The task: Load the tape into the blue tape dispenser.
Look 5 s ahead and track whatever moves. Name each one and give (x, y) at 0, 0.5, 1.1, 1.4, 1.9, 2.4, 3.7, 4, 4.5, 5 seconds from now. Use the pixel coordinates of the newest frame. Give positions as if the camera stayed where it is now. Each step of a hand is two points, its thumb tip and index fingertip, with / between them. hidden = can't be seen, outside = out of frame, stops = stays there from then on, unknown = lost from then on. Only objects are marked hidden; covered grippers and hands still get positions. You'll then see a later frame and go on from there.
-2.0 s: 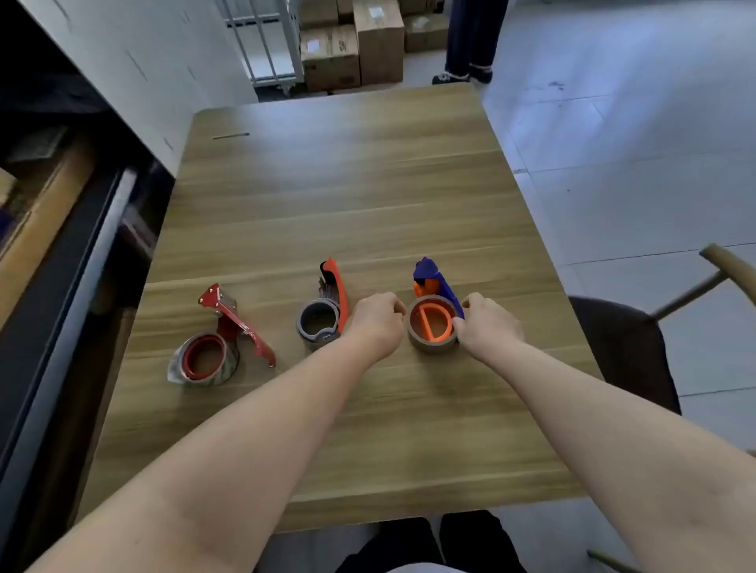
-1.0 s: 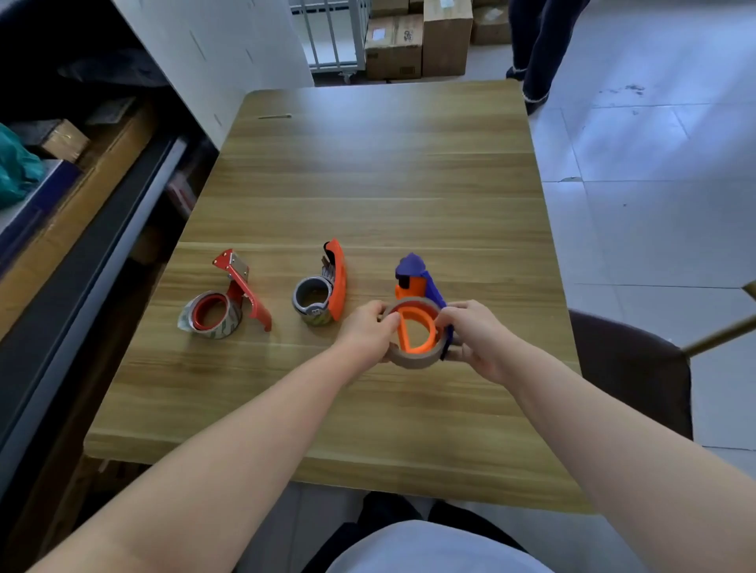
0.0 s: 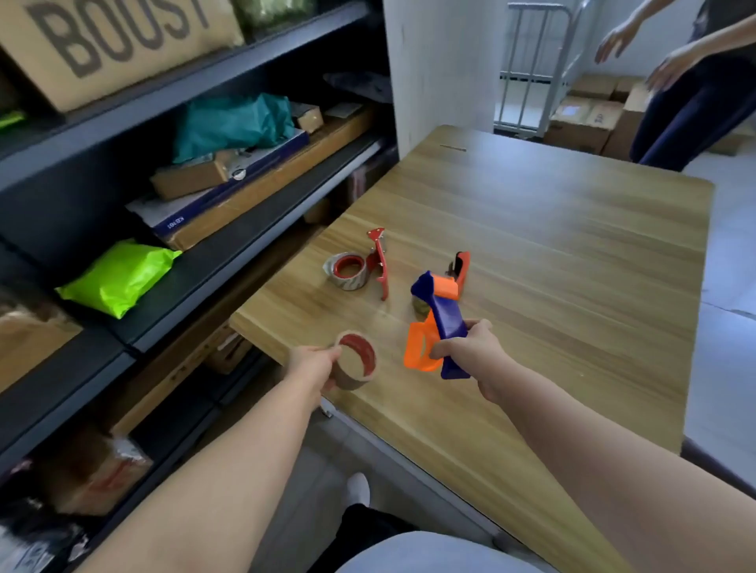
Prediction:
blue and orange tape dispenser: (435, 324) (385, 292) (372, 283) (336, 275) (288, 289) (140, 425) hidden hidden hidden hidden
brown tape roll with red core: (353, 359) (350, 324) (345, 325) (304, 305) stops
left hand: (339, 352)/(335, 352) (351, 337)/(342, 339) (323, 331)/(326, 325) (299, 317)/(294, 308) (249, 306)/(250, 298) (67, 483)/(66, 462) unknown
right hand: (427, 353)/(456, 330) (373, 314)/(404, 301) (360, 297)/(386, 293) (322, 288)/(345, 287) (287, 307)/(300, 296) (130, 454)/(153, 425) unknown

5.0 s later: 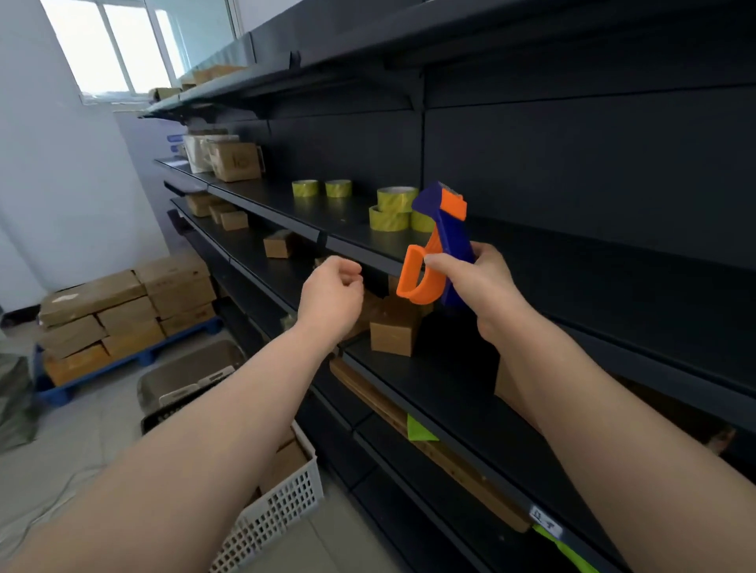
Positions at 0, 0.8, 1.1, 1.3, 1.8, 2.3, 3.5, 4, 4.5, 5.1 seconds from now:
blue and orange tape dispenser: (436, 245) (425, 208) (414, 215) (427, 235) (558, 458) outside hidden hidden hidden hidden
yellowish clear tape roll: (397, 198) (400, 198) (403, 181) (446, 187) (604, 361) outside hidden hidden hidden hidden
left hand: (356, 276)/(357, 261) (390, 202)/(391, 181) (399, 199)/(400, 187) (433, 204)/(436, 187) (559, 379)/(553, 351) outside unknown
right hand: (428, 252)/(459, 238) (416, 207)/(429, 216) (404, 217)/(422, 223) (411, 235)/(440, 245) (511, 434)/(578, 484) outside unknown

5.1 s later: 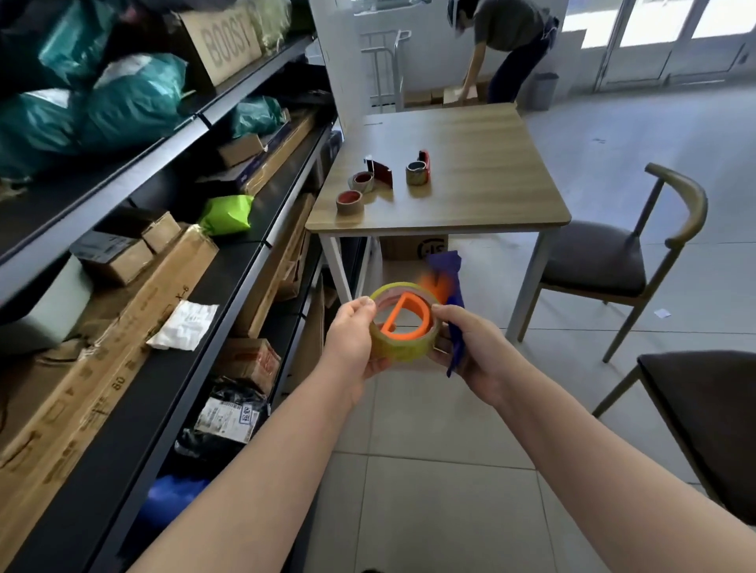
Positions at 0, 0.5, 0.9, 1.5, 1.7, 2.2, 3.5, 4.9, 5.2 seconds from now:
blue and orange tape dispenser: (437, 304) (427, 220) (435, 186) (471, 140) (472, 137) (467, 119) (449, 119) (455, 111) (458, 107)
yellowish clear tape roll: (404, 321) (402, 232) (414, 195) (457, 150) (460, 143) (457, 122) (441, 114) stops
left hand: (368, 299)/(378, 298) (377, 205)/(392, 215) (403, 172)/(398, 178) (451, 125)/(449, 137) (456, 109)/(453, 130) (443, 91)/(449, 93) (435, 98)/(431, 93) (430, 120)/(443, 111) (438, 117)/(438, 100)
right hand: (427, 309)/(419, 312) (419, 222)/(415, 229) (429, 184)/(426, 193) (468, 137)/(461, 153) (471, 132)/(460, 147) (461, 112)/(448, 121) (446, 114)/(434, 120) (459, 97)/(445, 122) (453, 103)/(450, 117)

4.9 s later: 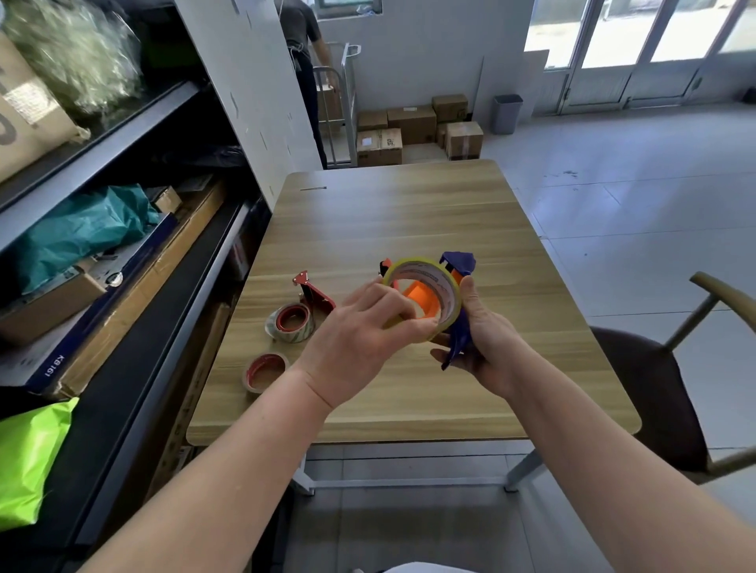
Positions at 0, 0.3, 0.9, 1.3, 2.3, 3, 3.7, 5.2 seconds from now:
blue and orange tape dispenser: (454, 300) (459, 288) (438, 289) (443, 295) (413, 301) (412, 291) (396, 297) (387, 329)
yellowish clear tape roll: (421, 295) (426, 305) (415, 324) (427, 338) (422, 340) (420, 332) (412, 338) (407, 367)
left hand: (404, 327)/(430, 316) (423, 332)/(420, 290) (402, 279)/(411, 291) (428, 280)/(413, 309) (407, 294)/(400, 314) (409, 322)/(403, 318) (375, 269)/(374, 275) (370, 272)/(369, 277)
right hand: (460, 275)/(432, 314) (449, 283)/(441, 299) (436, 290)/(421, 302) (447, 297)/(417, 315) (406, 359)/(411, 300) (406, 361)/(402, 307) (410, 386)/(405, 295) (396, 347)/(390, 299)

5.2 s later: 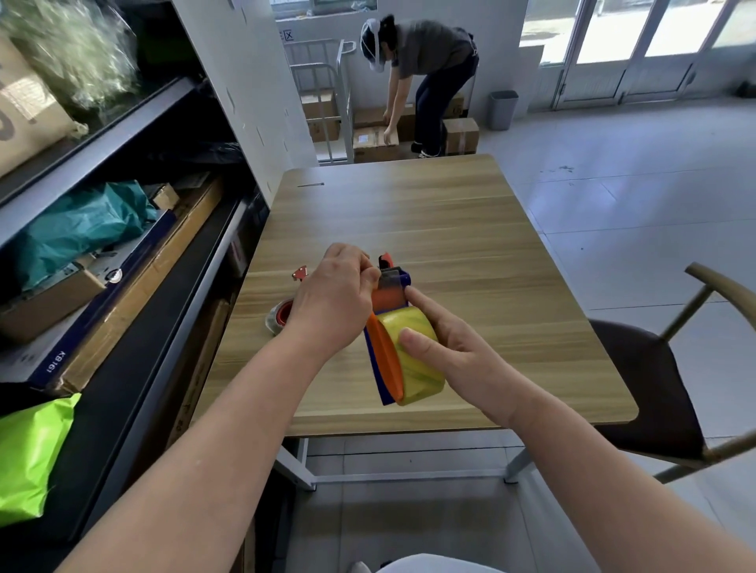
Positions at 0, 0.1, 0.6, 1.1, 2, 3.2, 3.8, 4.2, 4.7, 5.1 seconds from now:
blue and orange tape dispenser: (389, 317) (391, 316) (396, 300) (394, 305) (376, 319) (372, 297) (409, 279) (398, 280) (394, 265) (425, 266)
yellowish clear tape roll: (409, 353) (410, 354) (415, 343) (408, 339) (400, 359) (407, 330) (464, 303) (451, 297) (439, 283) hidden
left hand: (371, 262)/(369, 267) (373, 264)/(369, 269) (373, 261)/(376, 268) (383, 253)/(383, 260) (362, 236)/(366, 245) (302, 226)/(303, 214) (390, 318)/(404, 299) (401, 314)/(408, 303) (398, 296)/(407, 293) (366, 241)/(370, 266)
right hand: (398, 333)/(391, 287) (389, 333)/(387, 285) (397, 335)/(389, 290) (391, 343)/(382, 309) (397, 401)/(393, 309) (406, 351)/(383, 309) (461, 268)/(446, 289) (446, 259)/(406, 265) (392, 305)/(424, 288) (416, 311)/(413, 282)

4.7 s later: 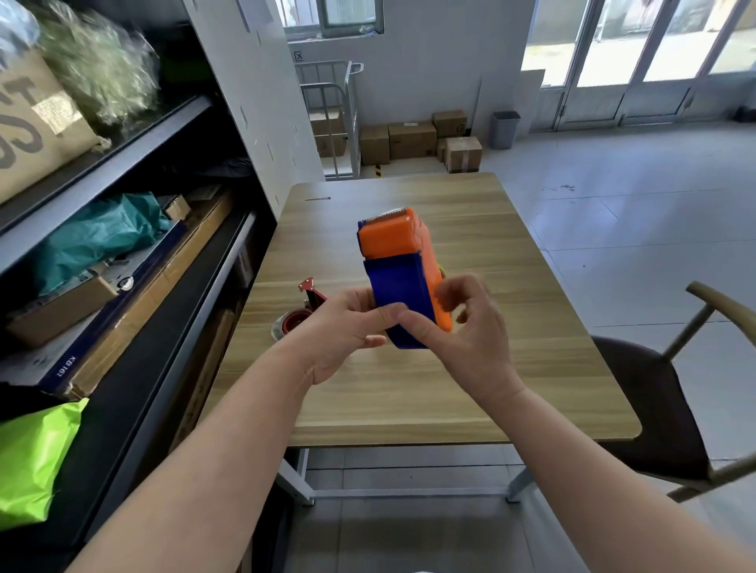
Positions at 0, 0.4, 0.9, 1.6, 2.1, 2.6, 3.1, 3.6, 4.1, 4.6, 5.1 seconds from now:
blue and orange tape dispenser: (403, 278) (432, 279) (402, 319) (396, 316) (387, 346) (418, 322) (435, 309) (433, 302) (433, 297) (431, 296) (413, 303)
left hand: (405, 307)/(414, 305) (377, 254)/(379, 278) (364, 223)/(385, 256) (361, 233)/(363, 247) (332, 220)/(332, 229) (397, 288)/(399, 275) (398, 254)/(394, 268) (413, 251)/(395, 264) (397, 264)/(388, 249) (398, 256)/(384, 247) (367, 223)/(342, 213)
right hand: (400, 316)/(431, 300) (423, 323)/(419, 294) (403, 364)/(406, 327) (383, 356)/(390, 333) (380, 372)/(388, 357) (406, 311)/(391, 321) (437, 282)/(424, 310) (431, 280)/(431, 310) (432, 286)/(444, 310) (425, 294)/(449, 309) (408, 291)/(419, 316)

